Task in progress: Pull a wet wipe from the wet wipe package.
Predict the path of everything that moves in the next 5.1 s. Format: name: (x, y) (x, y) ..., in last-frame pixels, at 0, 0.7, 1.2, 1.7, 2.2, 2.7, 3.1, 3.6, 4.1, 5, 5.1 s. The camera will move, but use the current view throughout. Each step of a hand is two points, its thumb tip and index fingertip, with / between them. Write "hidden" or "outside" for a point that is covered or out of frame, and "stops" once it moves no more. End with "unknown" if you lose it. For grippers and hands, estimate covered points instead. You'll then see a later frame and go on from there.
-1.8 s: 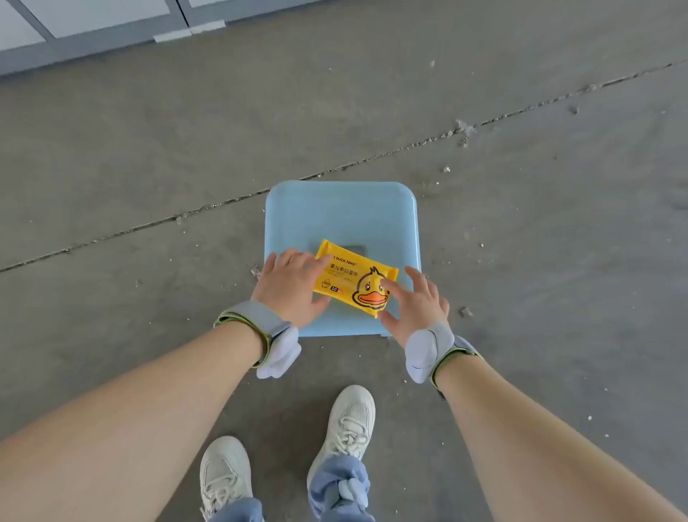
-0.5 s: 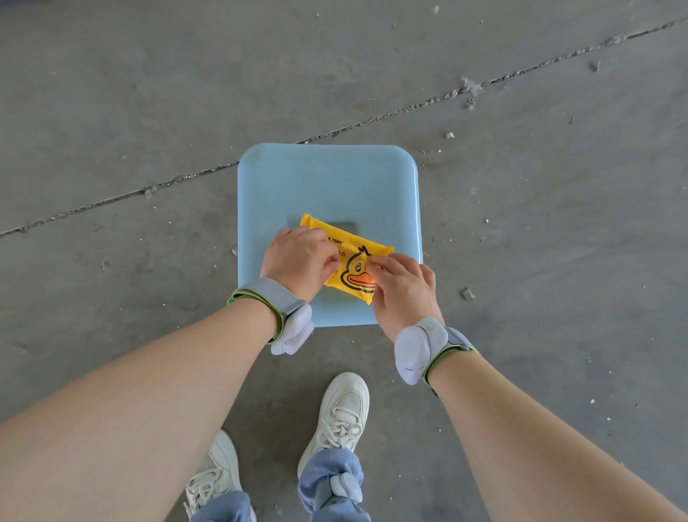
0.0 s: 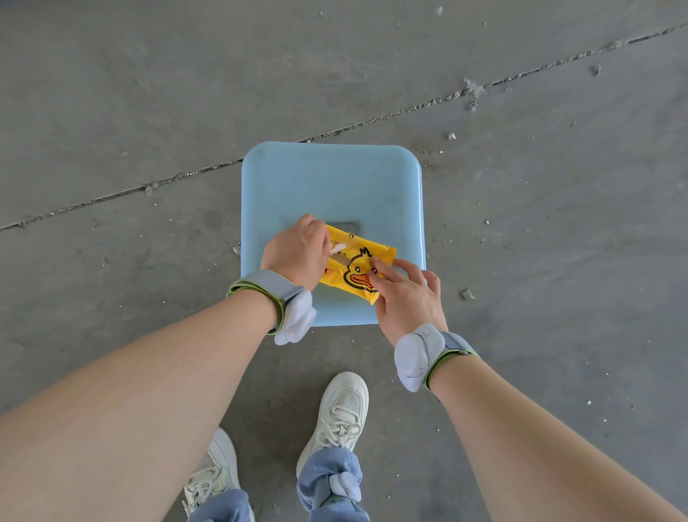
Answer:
yellow duck-print wet wipe package: (346, 259) (330, 255) stops
left hand: (325, 231)/(319, 237) (310, 242)/(311, 244) (312, 247)/(313, 249) (312, 250)/(313, 253) (309, 252)/(311, 251) (310, 258)/(312, 258) (309, 256)/(288, 238) (300, 260)/(302, 256) (297, 255)/(300, 254) (293, 254)/(295, 252) (293, 254)/(294, 252)
right hand: (382, 292)/(366, 272) (347, 251)/(339, 254) (341, 252)/(341, 247) (341, 255)/(342, 256) (343, 257)/(343, 255) (339, 255)/(339, 244) (336, 267)/(340, 270) (323, 273)/(333, 268) (336, 268)/(326, 269) (353, 257)/(331, 265) (358, 252)/(337, 248)

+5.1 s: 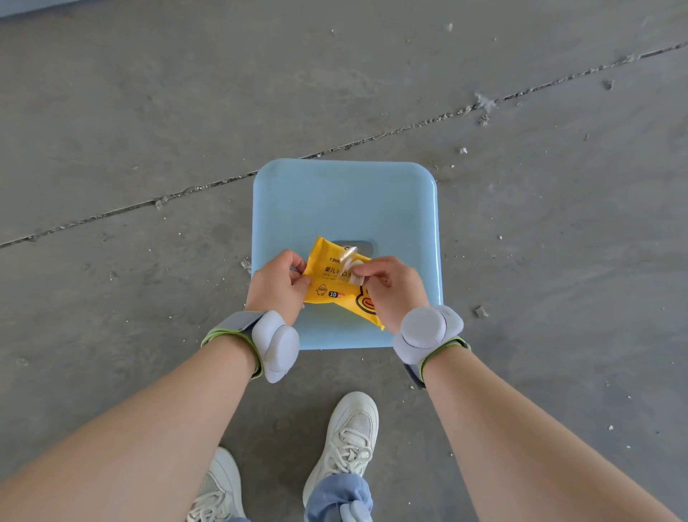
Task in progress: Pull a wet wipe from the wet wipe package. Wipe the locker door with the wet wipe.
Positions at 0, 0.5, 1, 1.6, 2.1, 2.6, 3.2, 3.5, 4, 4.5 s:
yellow duck-print wet wipe package: (344, 280) (348, 284) (351, 287) (345, 299) (340, 306) (340, 306) (340, 306) (340, 306) hidden hidden
white wet wipe: (356, 272) (360, 273) (394, 251) (344, 273) (360, 318) (366, 229) hidden hidden hidden hidden
left hand: (304, 273)/(305, 272) (323, 276)/(316, 237) (322, 289)/(329, 255) (299, 289)/(300, 285) (300, 292)/(316, 268) (203, 188)/(210, 128) unknown
right hand: (372, 273)/(350, 268) (365, 268)/(364, 265) (426, 252)/(429, 249) (373, 241)/(362, 255) (376, 279)/(378, 285) (394, 214)/(394, 205) unknown

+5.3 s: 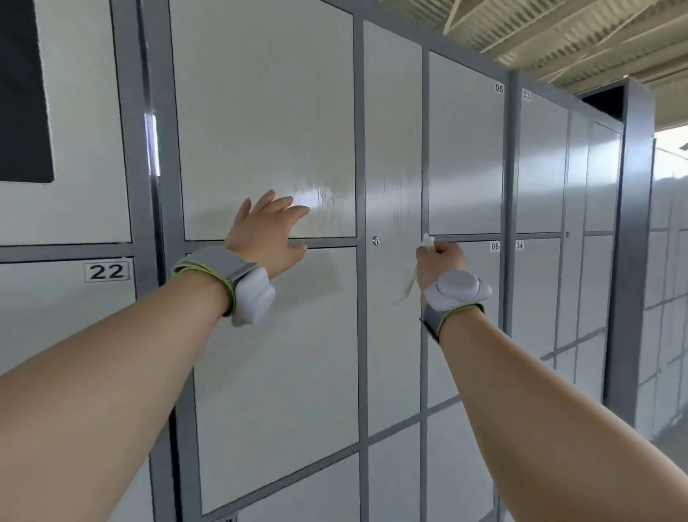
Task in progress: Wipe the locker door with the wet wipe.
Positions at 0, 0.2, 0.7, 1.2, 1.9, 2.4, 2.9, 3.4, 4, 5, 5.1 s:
white wet wipe: (417, 269) (428, 230) (417, 164) (400, 109) (392, 111) (401, 79) (412, 78) (400, 75) (393, 57) (402, 69) (399, 67)
left hand: (304, 241)/(305, 203) (336, 200)/(342, 163) (354, 150)/(363, 113) (358, 121)/(360, 86) (355, 100)/(355, 67) (353, 85)/(351, 46) (343, 85)/(335, 49) (343, 86)/(337, 49) (344, 88)/(338, 49) (329, 86)/(319, 44) (328, 86)/(318, 45)
right hand: (423, 252)/(424, 251) (438, 221)/(445, 215) (425, 146)/(431, 140) (399, 105)/(404, 96) (389, 122)/(377, 110) (381, 81)/(384, 57) (385, 82)/(396, 57) (372, 86)/(380, 55) (358, 65)/(372, 34) (366, 76)/(378, 52) (360, 71)/(374, 47)

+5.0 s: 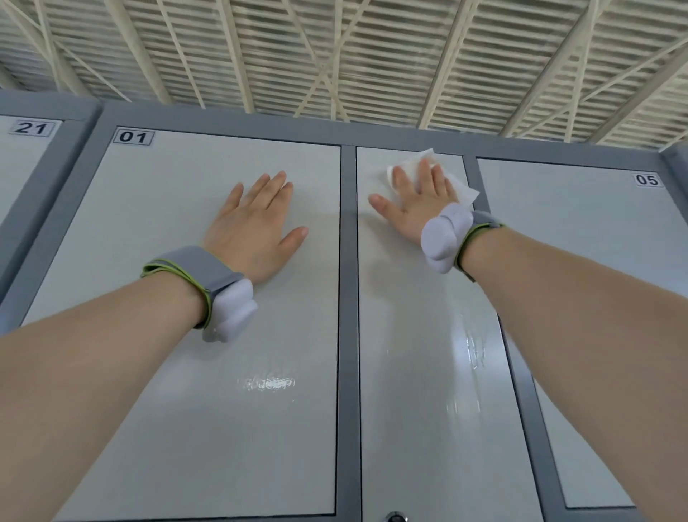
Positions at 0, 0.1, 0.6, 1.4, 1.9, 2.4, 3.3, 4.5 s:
white wet wipe: (430, 181) (425, 180) (394, 221) (444, 223) (438, 213) (424, 224) (390, 269) (454, 244)
left hand: (300, 221)/(285, 176) (298, 221)/(283, 178) (299, 239)/(285, 193) (307, 254)/(288, 209) (309, 258)/(287, 207) (309, 259)/(287, 209) (297, 276)/(283, 223) (320, 289)/(302, 239)
right hand: (371, 200)/(393, 172) (360, 196)/(386, 168) (352, 260)/(354, 214) (387, 244)/(405, 207) (382, 236)/(396, 196) (365, 249)/(383, 207) (341, 329)/(345, 261) (391, 272)/(411, 226)

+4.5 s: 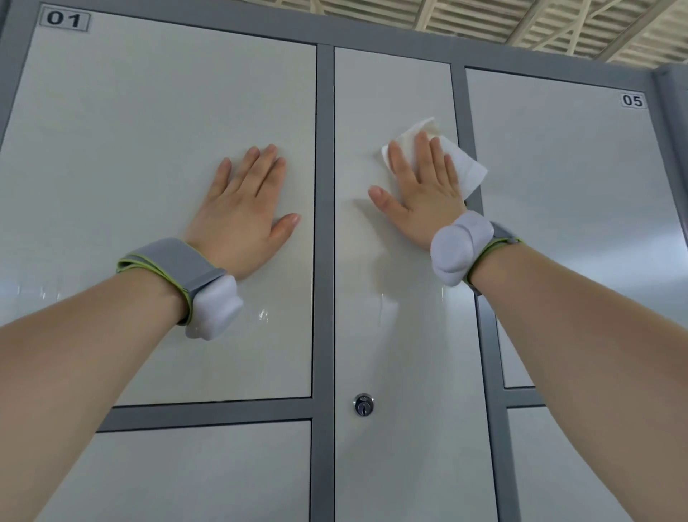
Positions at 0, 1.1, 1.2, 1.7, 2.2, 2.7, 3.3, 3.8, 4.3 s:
white wet wipe: (433, 161) (436, 187) (422, 180) (400, 213) (376, 211) (411, 197) (433, 215) (389, 264) (385, 261)
left hand: (296, 206)/(276, 152) (294, 217)/(277, 158) (293, 221)/(276, 162) (288, 234)/(273, 175) (288, 234)/(273, 173) (288, 237)/(273, 176) (294, 226)/(282, 165) (288, 241)/(280, 180) (297, 253)/(289, 200)
right hand: (368, 190)/(391, 143) (369, 207)/(396, 162) (355, 202)/(381, 154) (345, 261)/(356, 199) (318, 264)/(332, 201) (340, 231)/(368, 178) (369, 243)/(393, 191) (339, 329)/(343, 261) (332, 320)/(338, 253)

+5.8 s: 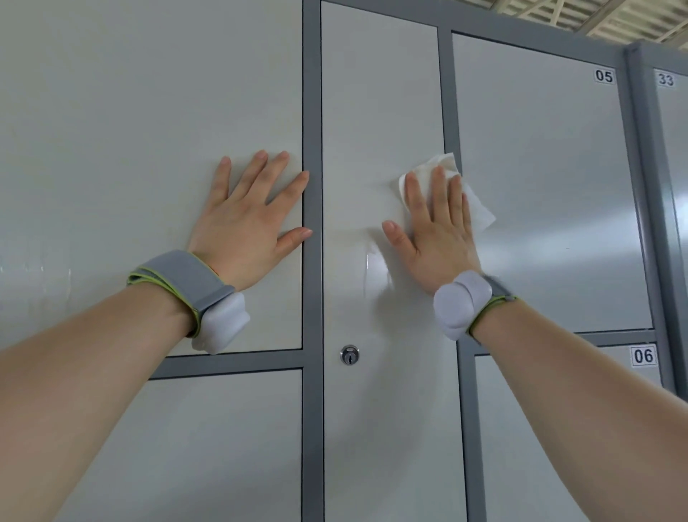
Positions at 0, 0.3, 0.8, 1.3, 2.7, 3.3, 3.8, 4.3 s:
white wet wipe: (444, 198) (451, 184) (450, 225) (449, 215) (418, 221) (401, 233) (361, 256) (358, 218)
left hand: (310, 224)/(297, 176) (309, 225)/(297, 175) (308, 226)/(298, 176) (308, 229)/(297, 178) (275, 245)/(252, 175) (275, 251)/(254, 177) stops
right hand: (385, 221)/(410, 172) (389, 200)/(418, 158) (393, 252)/(421, 200) (380, 227)/(421, 186) (355, 244)/(387, 194) (334, 260)/(367, 206) (301, 302)/(324, 240) (290, 264)/(320, 203)

